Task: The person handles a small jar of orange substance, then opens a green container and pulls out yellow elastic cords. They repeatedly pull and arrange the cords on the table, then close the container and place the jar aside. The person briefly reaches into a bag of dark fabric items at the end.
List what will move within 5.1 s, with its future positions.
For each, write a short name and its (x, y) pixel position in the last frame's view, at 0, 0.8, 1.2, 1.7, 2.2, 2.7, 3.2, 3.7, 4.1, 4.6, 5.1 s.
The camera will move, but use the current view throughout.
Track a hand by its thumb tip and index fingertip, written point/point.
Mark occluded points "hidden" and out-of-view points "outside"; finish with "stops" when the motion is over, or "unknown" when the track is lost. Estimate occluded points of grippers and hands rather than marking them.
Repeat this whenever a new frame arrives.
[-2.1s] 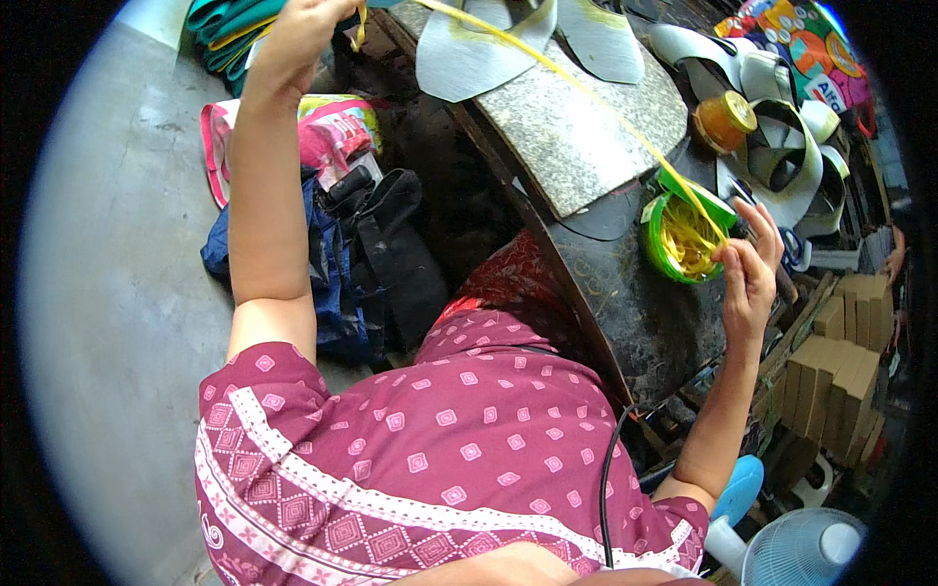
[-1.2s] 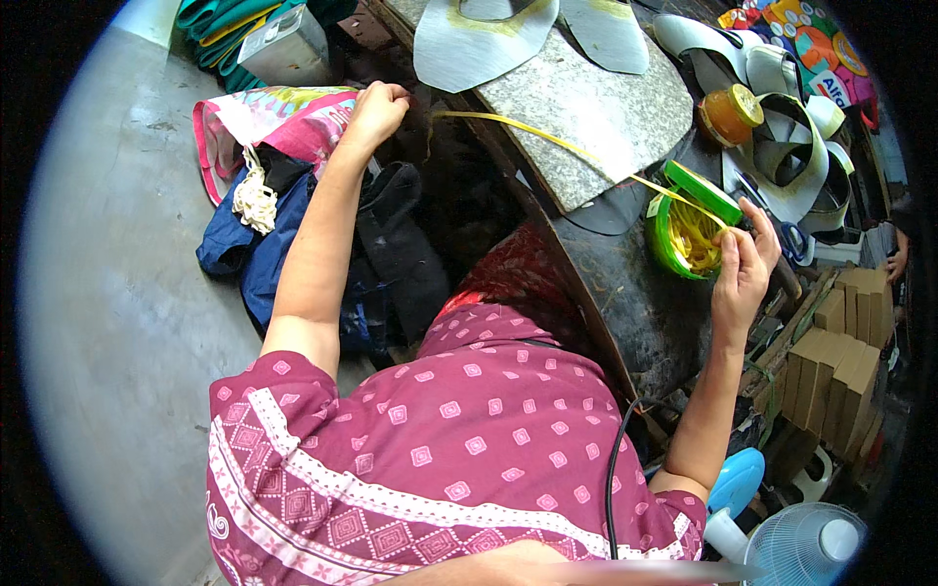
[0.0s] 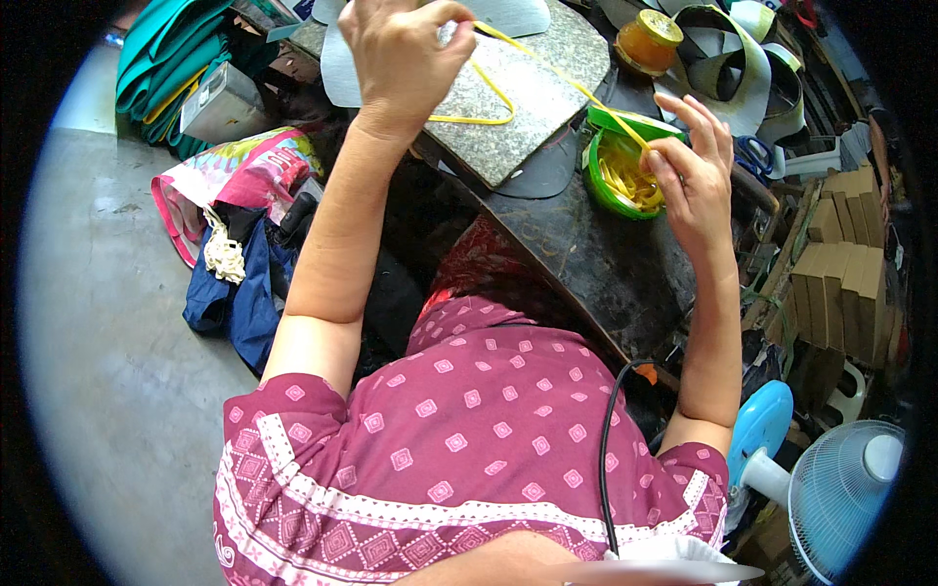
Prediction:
long yellow elastic cord: (539, 62) (473, 106) (591, 88) (529, 112) (444, 92) (428, 97) (471, 94) (444, 91) (477, 88) stops
left hand: (462, 29)/(458, 24) (638, 160)/(648, 143) (554, 72)/(553, 63) (504, 65)/(503, 56) (585, 107)/(581, 95) (532, 77)/(533, 61) (630, 149)/(626, 138) (576, 81)/(572, 71) (431, 32)/(437, 13) (632, 149)/(637, 137) (446, 21)/outside

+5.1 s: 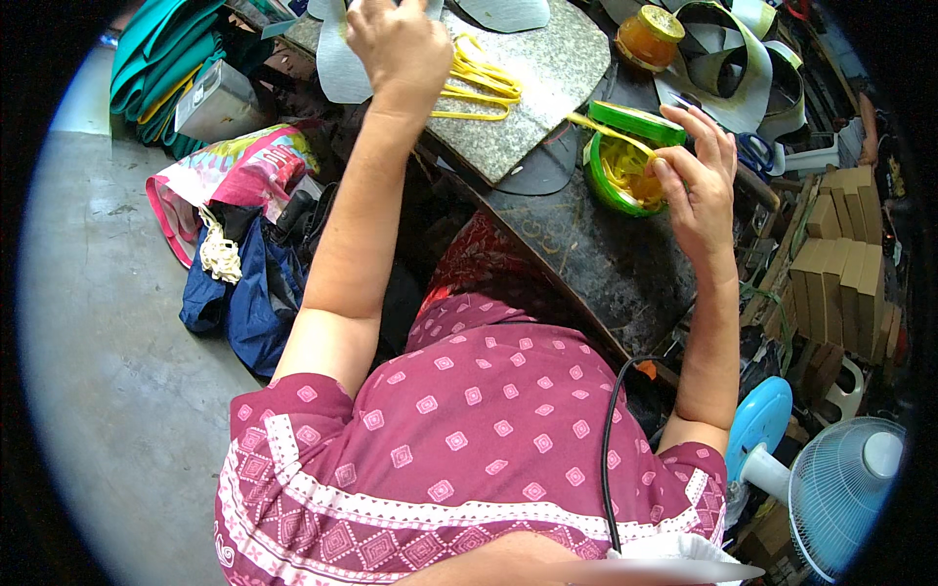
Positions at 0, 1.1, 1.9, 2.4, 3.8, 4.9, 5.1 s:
long yellow elastic cord: (481, 82) (527, 89) (493, 81) (478, 81) (483, 76) (460, 74) (482, 79)
left hand: (445, 15)/outside (517, 49)/(518, 34) (459, 24)/(462, 9) (628, 145)/(628, 136) (435, 22)/(429, 7) (586, 109)/(588, 95) (636, 148)/(628, 143)

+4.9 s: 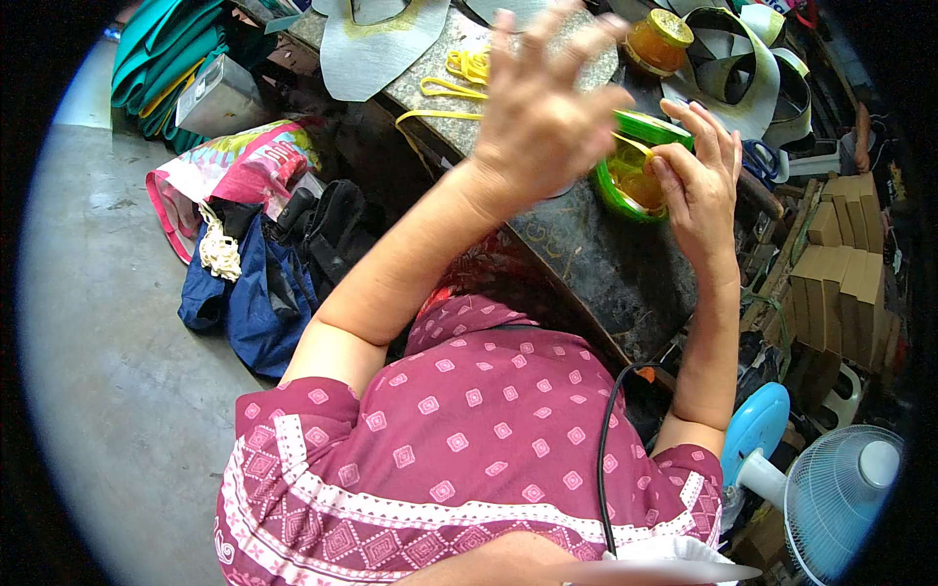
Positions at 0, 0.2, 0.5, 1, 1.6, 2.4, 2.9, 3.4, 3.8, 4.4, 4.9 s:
long yellow elastic cord: (467, 73) (489, 79) (580, 71) (485, 81) (504, 89) (475, 75) (460, 74) (449, 77) (514, 87) (542, 98) (491, 77)
left hand: (595, 113)/(597, 99) (643, 154)/(636, 149) (548, 63)/(550, 52) (631, 150)/(636, 139) (469, 15)/(469, 1) (612, 108)/(614, 96) (599, 92)/(595, 83) (570, 73)/(581, 53) (488, 30)/(498, 2) (537, 48)/(545, 30) (651, 162)/(649, 154)

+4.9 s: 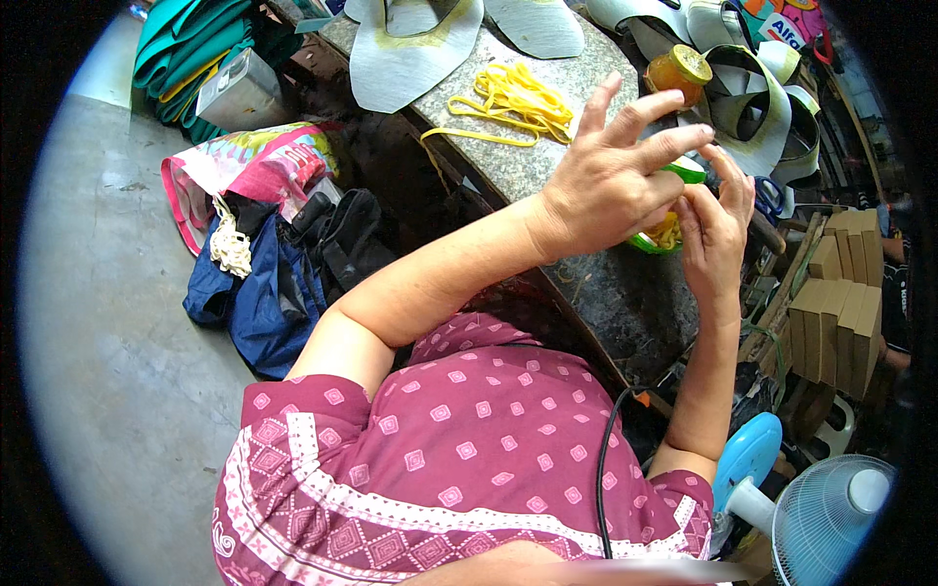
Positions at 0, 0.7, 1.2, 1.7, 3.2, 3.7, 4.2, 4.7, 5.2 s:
long yellow elastic cord: (517, 101) (532, 105) (518, 100) (537, 108) (522, 97) (549, 110) (523, 97) (491, 93) (500, 88)
left hand: (664, 196)/(662, 188) (511, 36)/(509, 31) (666, 202)/(663, 195) (540, 36)/(539, 34) (657, 194)/(653, 187) (538, 55)/(531, 48) (663, 199)/(658, 186) (624, 107)/(620, 97) (629, 144)/(627, 134)

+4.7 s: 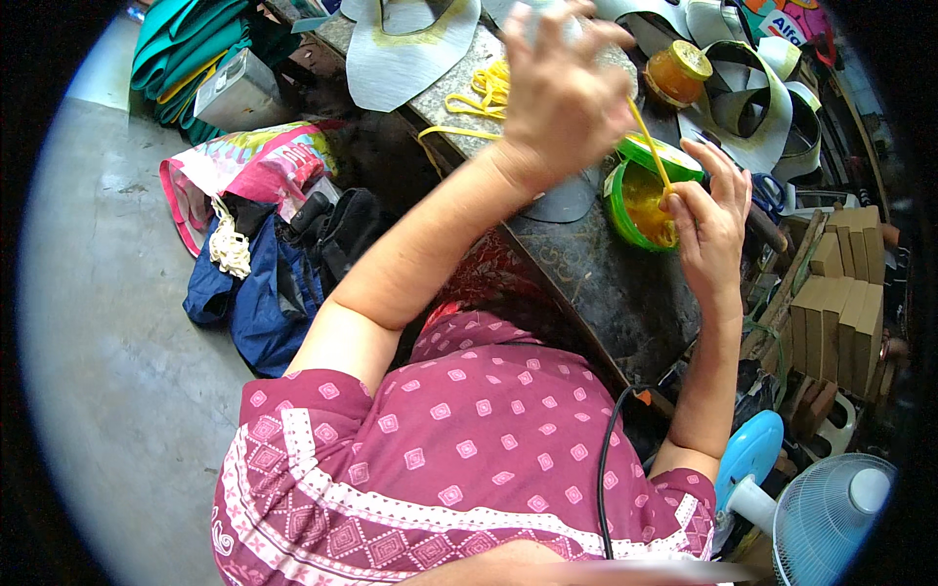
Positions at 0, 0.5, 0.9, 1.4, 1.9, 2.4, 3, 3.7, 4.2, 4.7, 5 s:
long yellow elastic cord: (490, 91) (499, 85) (524, 94) (526, 92) (519, 96) (546, 105) (523, 96) (527, 97) (523, 98) (541, 100) (487, 88)
left hand: (623, 104)/(619, 94) (629, 141)/(627, 131) (662, 192)/(662, 179) (478, 38)/(477, 25) (669, 201)/(665, 193) (538, 37)/(535, 30) (664, 194)/(664, 185) (487, 27)/(480, 19) (667, 205)/(668, 194) (525, 30)/(519, 25) (616, 113)/(629, 92)
right hand: (667, 196)/(673, 193) (674, 194)/(676, 190) (673, 194)/(674, 187) (678, 207)/(681, 204) (683, 202)/(685, 199) (680, 206)/(682, 203) (678, 199)/(680, 191) (683, 206)/(684, 208) stops

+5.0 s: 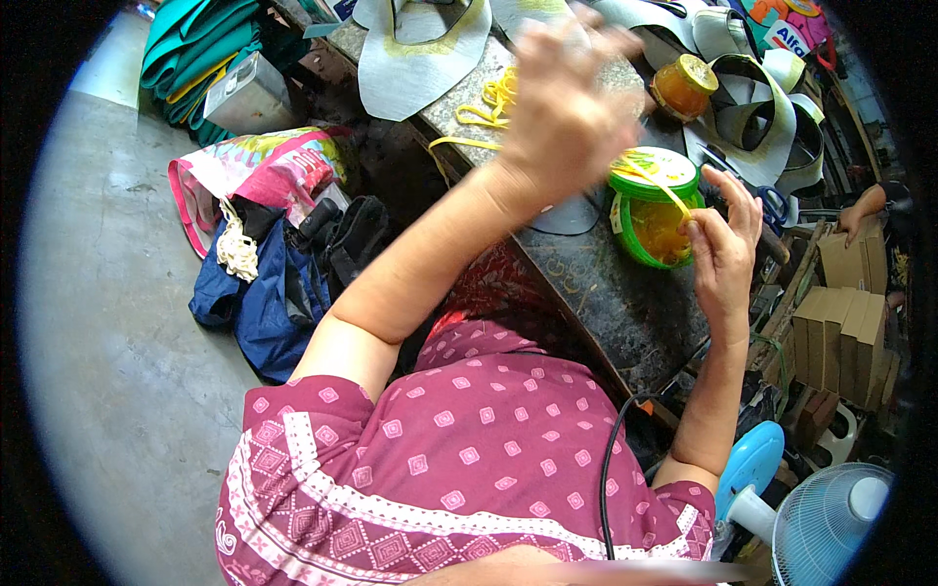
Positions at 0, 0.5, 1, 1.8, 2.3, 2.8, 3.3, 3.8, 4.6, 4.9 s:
long yellow elastic cord: (497, 100) (517, 104) (546, 115) (494, 101) (533, 108) (529, 106) (552, 115) (538, 109) stops
left hand: (624, 127)/(636, 106) (650, 173)/(654, 163) (506, 34)/(508, 10) (640, 119)/(651, 103) (679, 200)/(678, 190) (663, 163)/(665, 155) (524, 62)/(532, 30) (683, 200)/(682, 193) (478, 36)/(477, 22) (666, 201)/(676, 188)
right hand: (690, 219)/(692, 217) (688, 216)/(688, 213) (696, 221)/(696, 220) (691, 211)/(690, 209) (688, 205)/(687, 196) (694, 205)/(693, 206) stops

